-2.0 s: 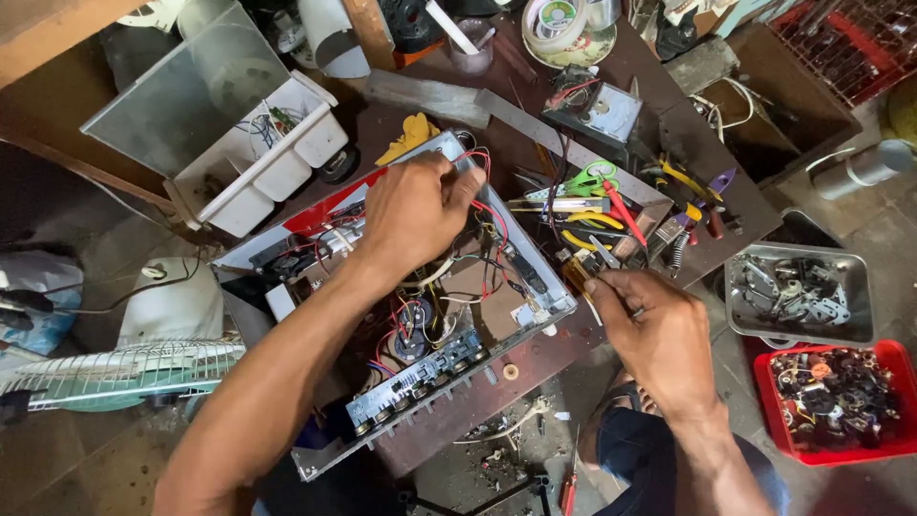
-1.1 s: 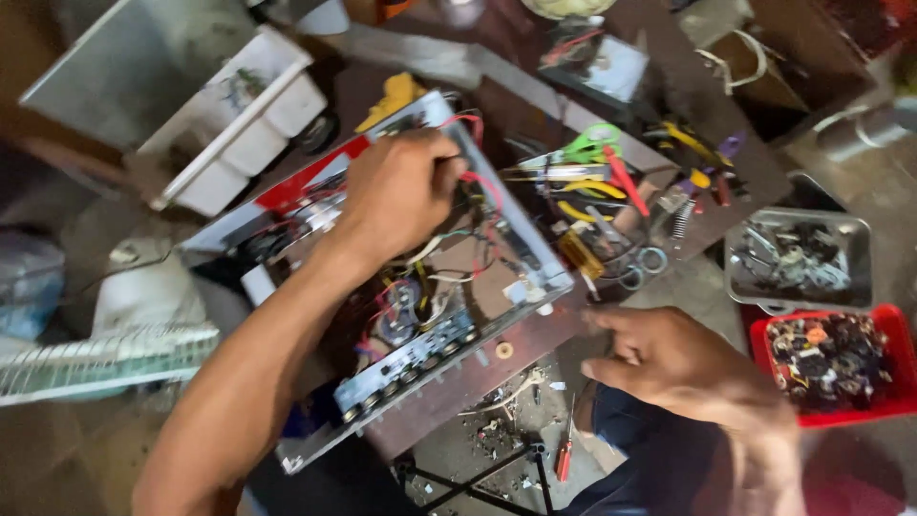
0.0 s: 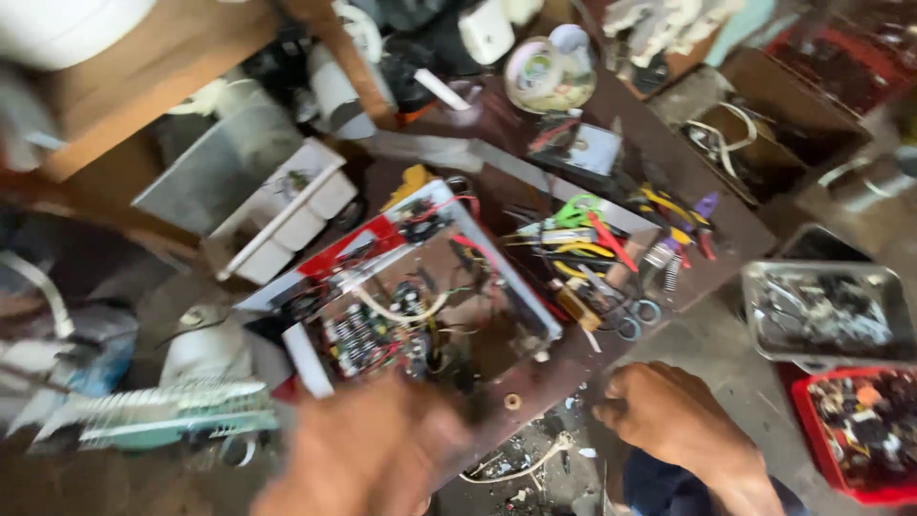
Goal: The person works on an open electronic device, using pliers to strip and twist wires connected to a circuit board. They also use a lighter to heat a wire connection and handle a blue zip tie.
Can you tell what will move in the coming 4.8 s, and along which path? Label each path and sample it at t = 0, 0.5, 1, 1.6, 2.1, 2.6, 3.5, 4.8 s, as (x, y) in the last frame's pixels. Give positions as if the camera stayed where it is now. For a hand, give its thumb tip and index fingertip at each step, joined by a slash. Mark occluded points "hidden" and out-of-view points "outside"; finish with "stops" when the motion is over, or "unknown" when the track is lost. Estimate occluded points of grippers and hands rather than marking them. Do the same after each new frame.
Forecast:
open amplifier chassis with circuit boards and wires: (408, 312) (408, 312) (408, 312) (399, 332) (401, 330) (395, 341) (396, 334) (396, 334)
left hand: (499, 405)/(484, 399) outside/(534, 510) (159, 428)/(159, 407) (210, 384)/(270, 351) (224, 373)/(283, 334) (221, 387)/(272, 343) (174, 463)/(191, 393) (169, 460)/(197, 391)
right hand: (597, 417)/(624, 429) (580, 410)/(599, 430) (582, 305)/(576, 315) (549, 239)/(525, 253) (543, 239)/(517, 275) (536, 226)/(511, 258) (532, 423)/(517, 392) (624, 396)/(607, 364)

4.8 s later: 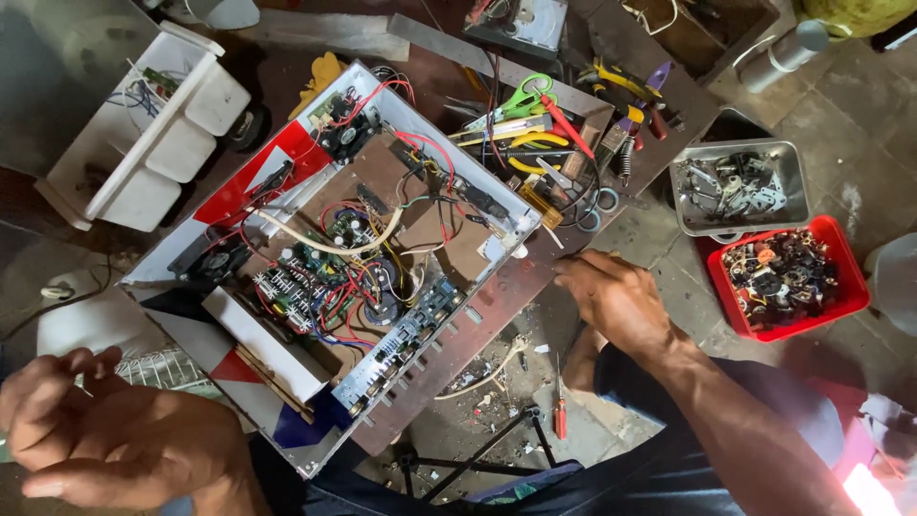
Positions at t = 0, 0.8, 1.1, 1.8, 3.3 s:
left hand: (37, 491)/(61, 388) (41, 490)/(78, 390) (32, 493)/(75, 391) (30, 501)/(75, 398) (40, 493)/(86, 382)
right hand: (583, 294)/(563, 266) (585, 256)/(545, 256) (577, 281)/(544, 263) (558, 281)/(544, 274) (519, 320)/(511, 275)

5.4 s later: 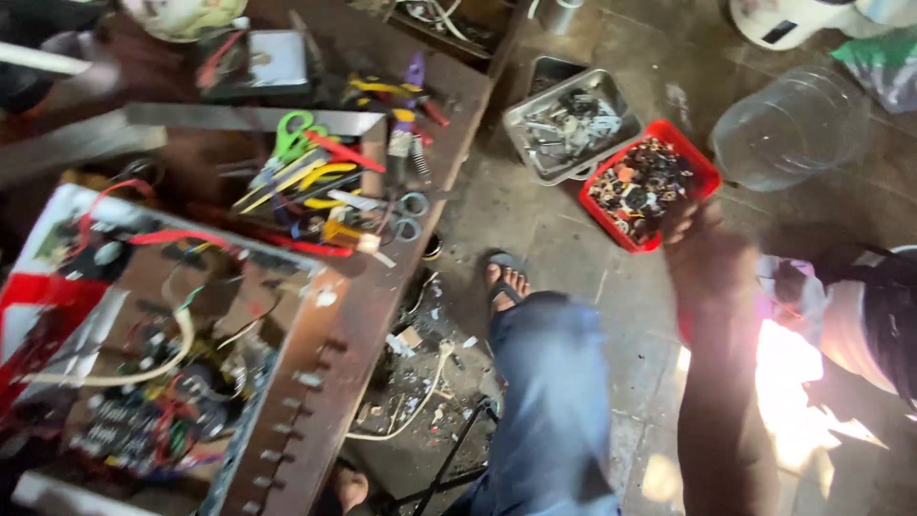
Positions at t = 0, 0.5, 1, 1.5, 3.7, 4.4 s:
right hand: (715, 218)/(707, 219) (641, 216)/(652, 222) (605, 148)/(614, 162) (363, 229)/(321, 224) (452, 340)/(504, 368) (162, 283)/(128, 301)

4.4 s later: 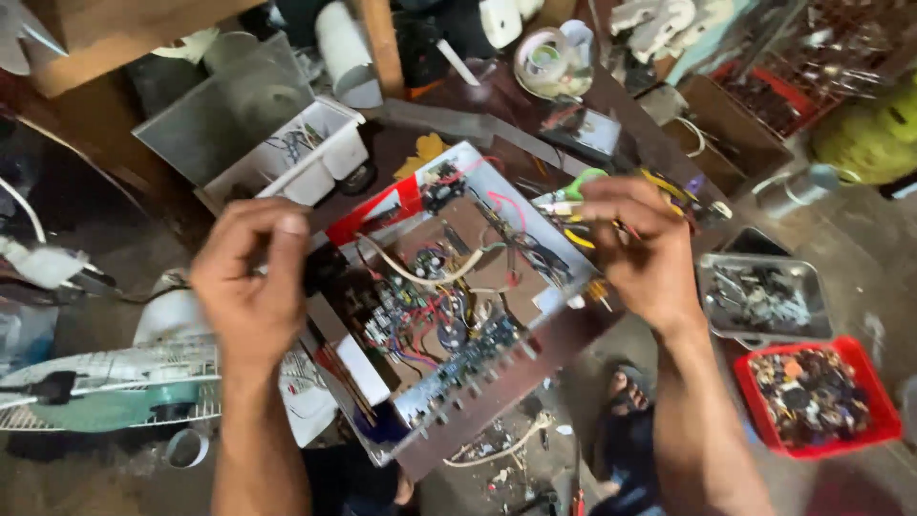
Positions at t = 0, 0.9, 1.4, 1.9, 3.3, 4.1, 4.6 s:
left hand: (293, 219)/(305, 228) (268, 226)/(259, 226) (302, 236)/(299, 229) (320, 258)/(315, 258) (354, 279)/(351, 277) (379, 269)/(371, 214) (384, 271)/(400, 256)
right hand: (587, 219)/(576, 217) (613, 245)/(611, 228) (597, 244)/(595, 232) (604, 244)/(607, 231) (605, 245)/(613, 224) (399, 265)/(400, 244) (437, 250)/(426, 241)

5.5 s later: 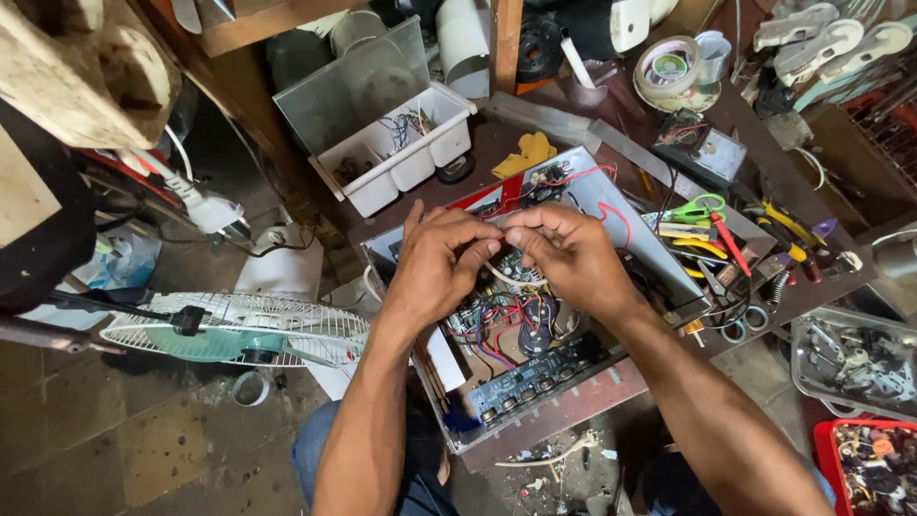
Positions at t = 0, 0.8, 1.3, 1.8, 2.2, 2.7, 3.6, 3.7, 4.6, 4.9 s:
left hand: (497, 249)/(505, 240) (486, 243)/(492, 247) (495, 247)/(499, 248) (500, 249)/(502, 247) (501, 249)/(500, 249) (481, 237)/(485, 224) (466, 227)/(461, 208) (464, 227)/(457, 208) (465, 225)/(457, 203) (475, 230)/(478, 213)
right hand: (512, 235)/(503, 222) (514, 243)/(498, 242) (514, 231)/(522, 243) (510, 238)/(527, 245) (516, 247)/(531, 245) unknown

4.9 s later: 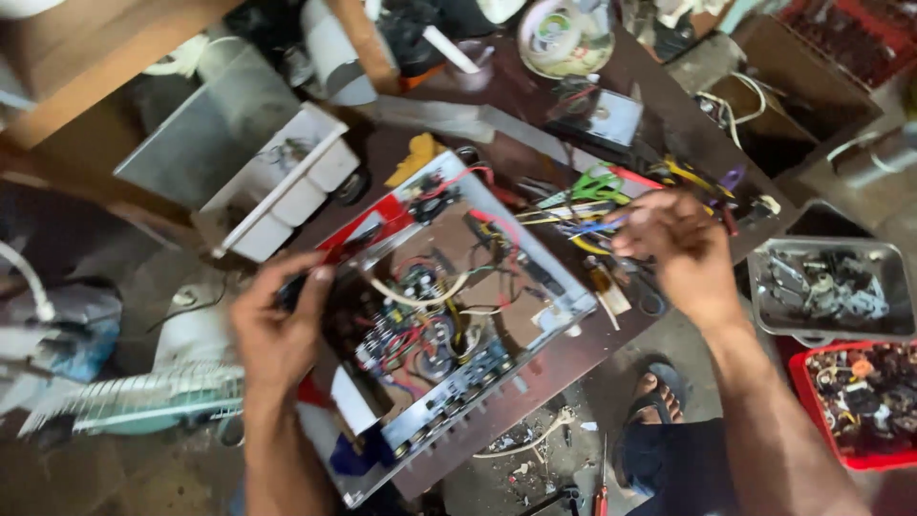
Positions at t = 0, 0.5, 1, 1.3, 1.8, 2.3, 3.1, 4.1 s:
blue zip tie: (590, 229) (582, 228) (589, 208) (599, 210) hidden hidden hidden hidden
left hand: (326, 272)/(321, 255) (301, 276)/(300, 265) (309, 283)/(316, 274) (325, 285)/(330, 283) (329, 295)/(338, 286) (305, 280)/(313, 276) (303, 294)/(281, 252) (299, 293)/(280, 249)
right hand: (639, 216)/(634, 206) (640, 176)/(641, 165) (639, 190)/(646, 200) (634, 186)/(633, 198) (556, 210)/(566, 204) (573, 187)/(578, 180) (362, 264)/(352, 260) (354, 267)/(364, 253)

